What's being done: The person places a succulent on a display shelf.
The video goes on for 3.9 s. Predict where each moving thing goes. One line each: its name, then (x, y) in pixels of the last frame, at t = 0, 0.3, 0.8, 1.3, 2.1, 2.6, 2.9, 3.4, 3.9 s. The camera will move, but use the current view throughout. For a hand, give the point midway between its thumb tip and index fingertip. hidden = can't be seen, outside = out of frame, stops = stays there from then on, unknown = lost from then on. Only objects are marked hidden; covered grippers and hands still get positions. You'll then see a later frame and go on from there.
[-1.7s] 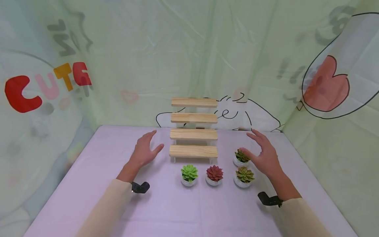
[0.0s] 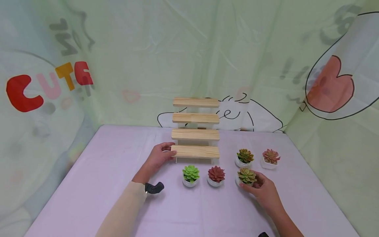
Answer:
yellow-green succulent in round white pot: (246, 178) (246, 179) (240, 172) (232, 161) (215, 139) (206, 127) (200, 119) (193, 106) (188, 96)
right hand: (252, 177) (251, 177) (246, 170) (239, 159) (223, 139) (214, 127) (208, 119) (199, 106) (196, 97)

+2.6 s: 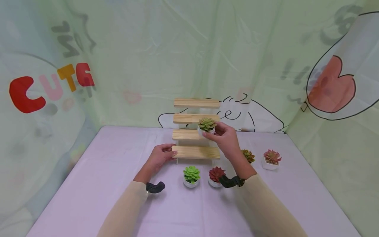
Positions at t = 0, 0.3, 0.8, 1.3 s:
yellow-green succulent in round white pot: (207, 127) (201, 120) (194, 107) (189, 97)
right hand: (214, 127) (208, 120) (200, 107) (196, 98)

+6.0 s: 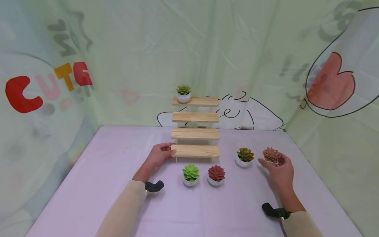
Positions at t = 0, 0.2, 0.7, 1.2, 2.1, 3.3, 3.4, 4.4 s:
pink succulent in square white pot: (271, 157) (270, 158) (270, 157) (270, 156) (267, 146) (241, 129) (240, 128) (221, 108)
right hand: (280, 155) (279, 156) (279, 157) (279, 156) (275, 146) (250, 129) (249, 128) (231, 108)

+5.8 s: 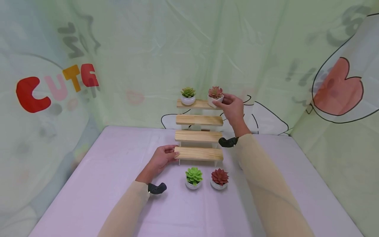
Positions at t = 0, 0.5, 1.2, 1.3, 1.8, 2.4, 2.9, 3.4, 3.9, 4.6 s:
right hand: (226, 97) (225, 97) (224, 97) (224, 97) (225, 96) (240, 114) (254, 139) (258, 156) (256, 161) (256, 161)

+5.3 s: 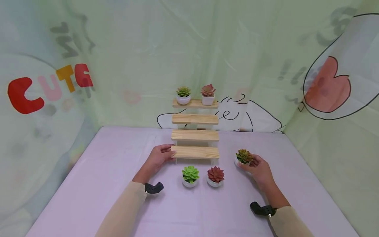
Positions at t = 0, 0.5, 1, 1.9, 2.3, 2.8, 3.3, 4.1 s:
dark green and orange succulent in round white pot: (243, 159) (240, 154) (226, 139) (197, 119) (189, 114) (185, 111) stops
right hand: (251, 158) (248, 153) (234, 138) (206, 120) (199, 116) (194, 114) (193, 114) (200, 115)

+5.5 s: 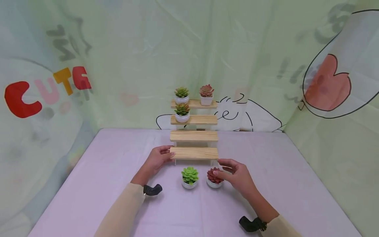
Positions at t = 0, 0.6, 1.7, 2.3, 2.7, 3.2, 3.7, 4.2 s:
dark red succulent in round white pot: (215, 178) (215, 178) (215, 178) (216, 176) (215, 172) (211, 159) (209, 148) (209, 132)
right hand: (225, 166) (223, 178) (222, 177) (224, 176) (223, 171) (219, 158) (217, 147) (217, 131)

